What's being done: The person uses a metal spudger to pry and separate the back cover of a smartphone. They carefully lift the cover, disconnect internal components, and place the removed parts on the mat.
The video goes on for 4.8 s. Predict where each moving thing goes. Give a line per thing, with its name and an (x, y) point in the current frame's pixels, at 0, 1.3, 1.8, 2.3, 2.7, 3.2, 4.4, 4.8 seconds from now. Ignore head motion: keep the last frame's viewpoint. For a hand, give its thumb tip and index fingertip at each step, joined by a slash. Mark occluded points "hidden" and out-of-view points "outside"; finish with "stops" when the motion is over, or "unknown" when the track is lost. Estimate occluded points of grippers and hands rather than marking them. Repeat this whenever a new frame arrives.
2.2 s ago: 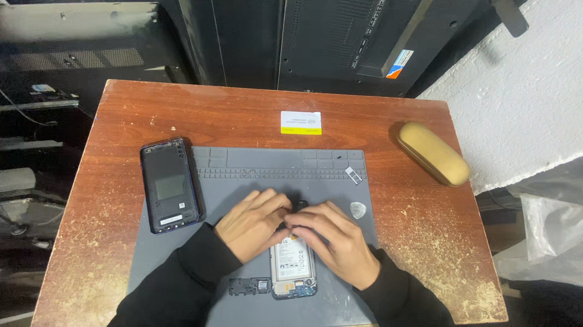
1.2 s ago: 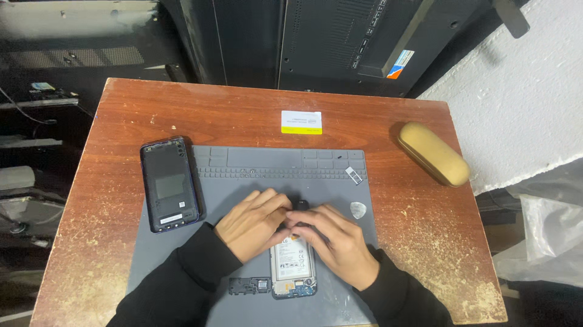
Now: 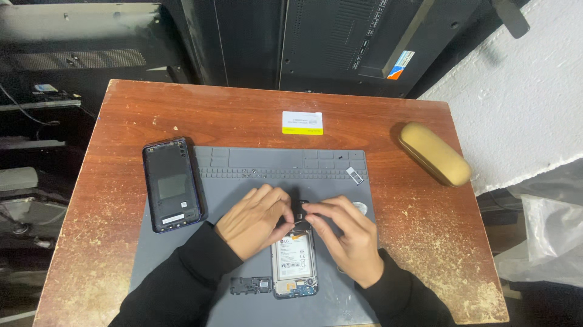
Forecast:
black plastic motherboard cover: (297, 214) (292, 216) (292, 216) (291, 216) (292, 216) (292, 217) (287, 179) (262, 159)
small black-handled screwdriver: (302, 219) (324, 216) (324, 216) (326, 216) (323, 222) (319, 229) (318, 201) hidden
left hand: (291, 219)/(285, 219) (286, 233)/(282, 204) (287, 231)/(285, 211) (288, 234)/(286, 209) (291, 233)/(289, 203) (289, 220)/(290, 204) (252, 173)/(251, 162) (238, 166)/(233, 152)
right hand: (309, 218)/(306, 209) (330, 213)/(330, 207) (331, 212)/(330, 207) (332, 212)/(331, 206) (343, 207)/(319, 198) (312, 209)/(306, 203) (310, 177)/(308, 173) (281, 165)/(278, 162)

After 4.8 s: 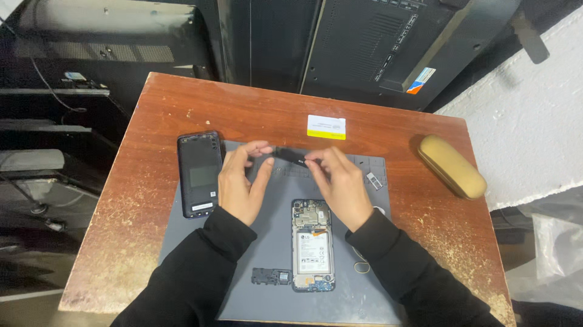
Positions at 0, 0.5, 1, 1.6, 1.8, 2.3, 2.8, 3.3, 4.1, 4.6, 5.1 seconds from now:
black plastic motherboard cover: (291, 156) (289, 169) (288, 167) (336, 179) (356, 193) (349, 216) stops
small black-handled screwdriver: hidden hidden hidden (358, 198) (380, 211) (383, 229) (385, 248) (381, 252) (375, 258) stops
left hand: (271, 160)/(267, 146) (289, 173)/(282, 153) (290, 173)/(285, 155) (284, 168)/(283, 154) (288, 171)/(287, 159) (287, 172)/(290, 167) (289, 174)/(293, 172) (291, 265)/(295, 247) (234, 321)/(241, 316) (229, 321)/(219, 322) outside/(248, 309)
right hand: (309, 163)/(307, 160) (303, 172)/(303, 173) (302, 173)/(303, 176) (353, 175)/(350, 172) (378, 190)/(375, 190) (375, 233)/(370, 228) (377, 247)/(380, 232) (369, 247)/(371, 237) (381, 249)/(382, 236) outside outside/(344, 314)

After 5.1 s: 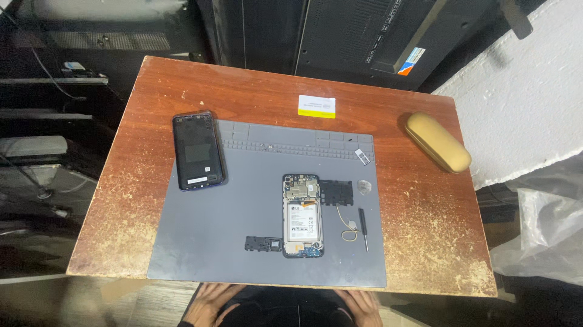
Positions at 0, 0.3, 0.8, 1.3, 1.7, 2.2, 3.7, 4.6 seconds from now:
small black speaker module: (264, 244) (264, 244) (264, 244) (264, 244) (264, 244) (264, 244) (268, 244) (273, 275)
left hand: (238, 305)/(245, 283) (238, 302)/(243, 286) (237, 302)/(239, 287) (235, 298)/(238, 289) (234, 299)/(236, 289) (235, 297)/(235, 292) (262, 284)/(261, 241) (255, 286)/(254, 280)
right hand: (335, 307)/(337, 288) (338, 304)/(338, 290) (342, 304)/(339, 292) (344, 303)/(340, 292) (344, 303)/(339, 292) (344, 303)/(340, 294) (312, 317)/(304, 306) (316, 285)/(310, 272)

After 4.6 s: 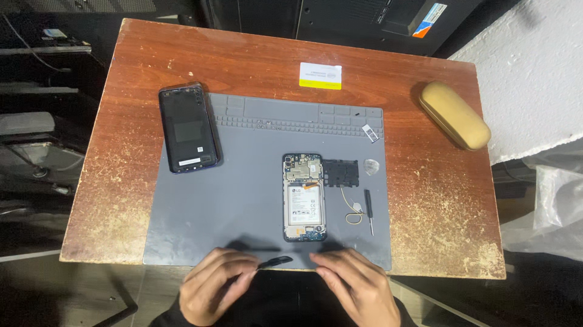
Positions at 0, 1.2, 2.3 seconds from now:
small black speaker module: (273, 263) (264, 206) (261, 196)
left hand: (254, 274)/(253, 267) (240, 216)/(247, 214) (246, 265)/(235, 267)
right hand: (319, 272)/(312, 258) (333, 238)/(327, 226) (334, 272)/(340, 251)

